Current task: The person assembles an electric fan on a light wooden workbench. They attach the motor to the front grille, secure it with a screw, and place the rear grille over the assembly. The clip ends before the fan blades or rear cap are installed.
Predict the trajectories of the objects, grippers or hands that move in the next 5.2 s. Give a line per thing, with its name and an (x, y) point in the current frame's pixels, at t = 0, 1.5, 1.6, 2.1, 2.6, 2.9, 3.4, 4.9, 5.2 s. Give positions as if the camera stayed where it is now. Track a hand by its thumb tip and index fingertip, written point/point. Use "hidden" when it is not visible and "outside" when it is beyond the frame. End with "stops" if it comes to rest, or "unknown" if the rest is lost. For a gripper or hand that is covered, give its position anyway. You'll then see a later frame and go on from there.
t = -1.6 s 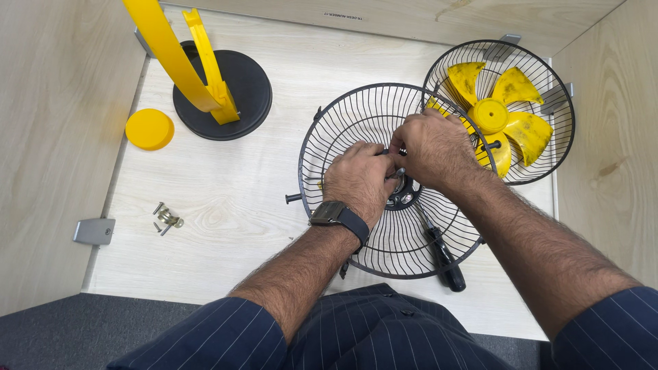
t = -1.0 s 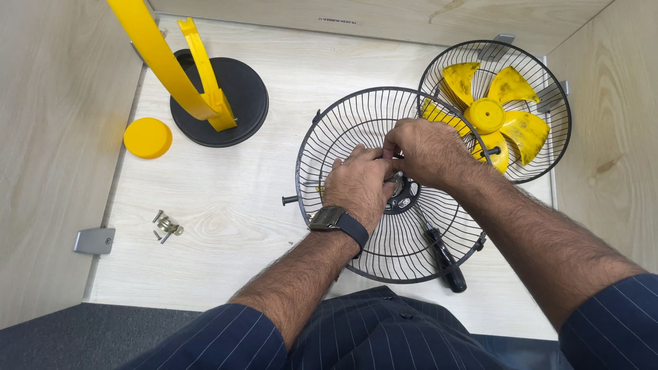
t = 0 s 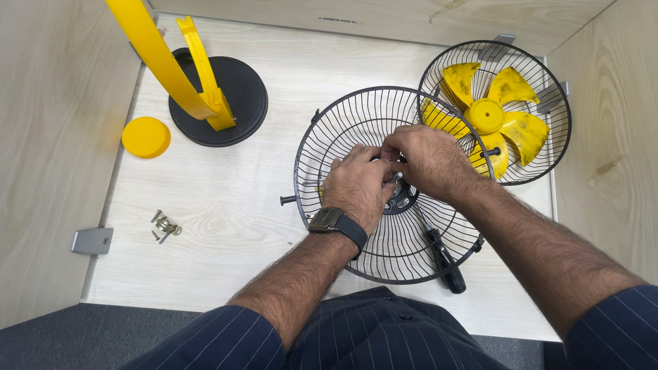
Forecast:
small metal screw: hidden hidden hidden (392, 120) (234, 175) (258, 180) stops
left hand: (395, 191)/(391, 174) (389, 191)/(382, 173) (383, 185)/(383, 163) (384, 123)/(384, 122) (224, 187)/(216, 188) (165, 193)/(169, 184) (163, 210)/(163, 204) (393, 153)/(395, 115) (374, 194)/(376, 140)
right hand: (388, 170)/(393, 159) (386, 158)/(393, 147) (400, 145)/(406, 141) (404, 109)/(398, 116) (426, 133)/(429, 130) (431, 135)/(433, 138) (469, 131)/(439, 143) (403, 154)/(402, 150) (411, 157)/(405, 150)

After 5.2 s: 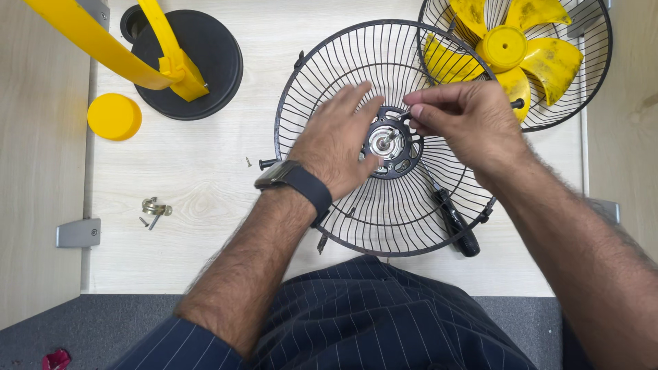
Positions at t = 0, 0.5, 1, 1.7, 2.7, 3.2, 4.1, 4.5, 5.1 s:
black-handled screwdriver: (446, 207) (446, 207) (446, 207) (446, 207) (469, 199) (546, 188) (447, 38) (406, 52) (393, 54)
small metal screw: (405, 106) (381, 114) (378, 111) (379, 115) (379, 115) (379, 115) hidden hidden hidden
left hand: (383, 158)/(381, 97) (388, 178)/(368, 109) (390, 178)/(370, 108) (387, 162)/(372, 106) (392, 149)/(378, 134) (398, 166)/(376, 127) (395, 167)/(384, 129) stops
right hand: (421, 112)/(414, 105) (396, 120)/(393, 116) (387, 118)/(394, 113) (470, 76)/(475, 68) (460, 208)/(479, 210) (544, 202)/(556, 203) (491, 31)/outside (445, 42)/outside (435, 41)/outside

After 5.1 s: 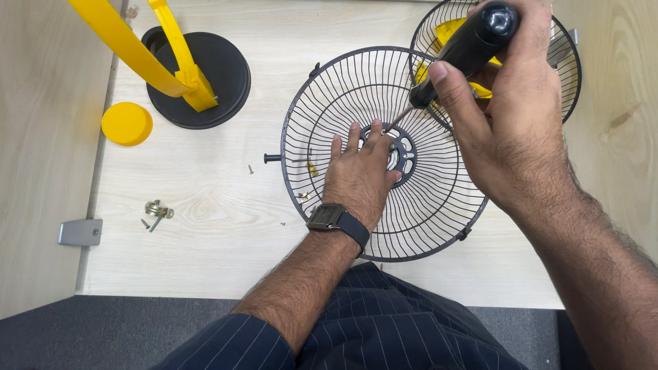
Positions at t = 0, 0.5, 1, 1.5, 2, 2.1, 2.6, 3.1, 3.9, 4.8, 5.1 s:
black-handled screwdriver: (444, 75) (438, 74) (419, 66) (427, 60) (429, 59) (427, 50) (436, 52) (441, 48) (439, 55) (471, 43) (470, 45)
right hand: (445, 65)/(494, 9) (438, 70)/(484, 15) (450, 41)/outside (459, 20)/outside (443, 29)/outside (435, 13)/outside (414, 40)/outside (442, 16)/outside (444, 37)/outside (449, 66)/(461, 32) (446, 63)/(464, 30)

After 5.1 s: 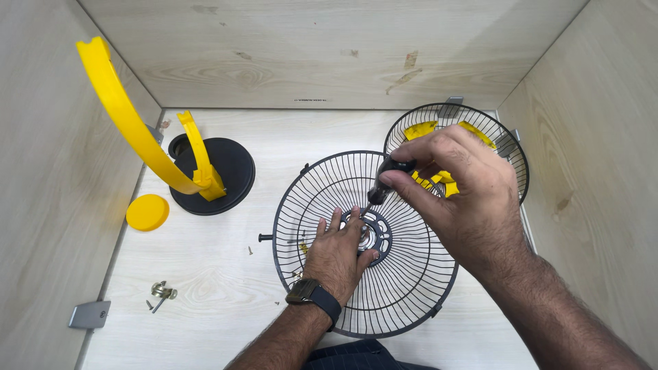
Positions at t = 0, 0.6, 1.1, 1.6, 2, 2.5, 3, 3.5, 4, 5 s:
right hand: (390, 178)/(400, 156) (385, 170)/(401, 148) (396, 180)/(395, 148) (397, 174)/(393, 136) (399, 174)/(397, 126) (399, 172)/(393, 119) (392, 174)/(391, 117) (407, 179)/(410, 152) (394, 176)/(420, 155) (397, 173)/(397, 151)

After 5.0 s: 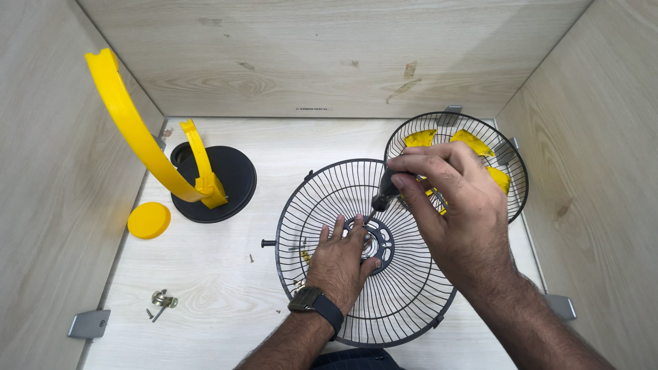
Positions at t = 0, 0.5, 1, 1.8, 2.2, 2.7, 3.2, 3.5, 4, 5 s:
left hand: (378, 264)/(360, 225) (377, 264)/(360, 228) (378, 263)/(359, 221) (378, 264)/(358, 223) (378, 266)/(366, 234) (377, 269)/(364, 238) stops
right hand: (398, 181)/(398, 160) (391, 187)/(395, 156) (400, 182)/(401, 157) (417, 173)/(407, 152) (397, 180)/(404, 155) (407, 176)/(408, 161) (399, 184)/(396, 163) (402, 185)/(399, 159) (395, 190)/(391, 164) (401, 192)/(403, 169)

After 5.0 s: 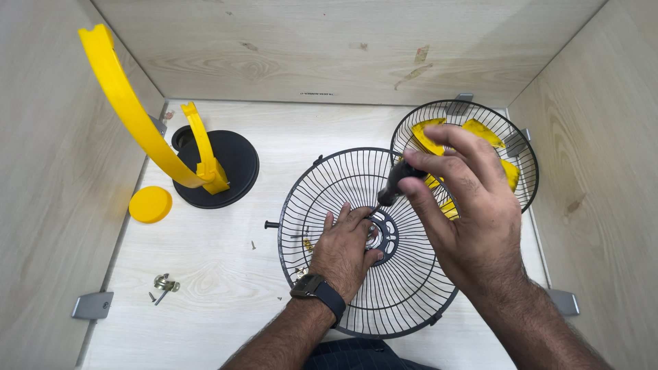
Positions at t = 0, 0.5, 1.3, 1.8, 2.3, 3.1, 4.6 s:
black-handled screwdriver: (390, 191) (388, 202) (415, 193) (402, 201) (389, 209) (402, 197) (408, 199)
right hand: (412, 182)/(414, 159) (409, 197)/(413, 175) (457, 180)/(468, 156) (446, 197)/(441, 173) (395, 206)/(415, 185) (451, 195)/(408, 152) (408, 205)/(423, 153)

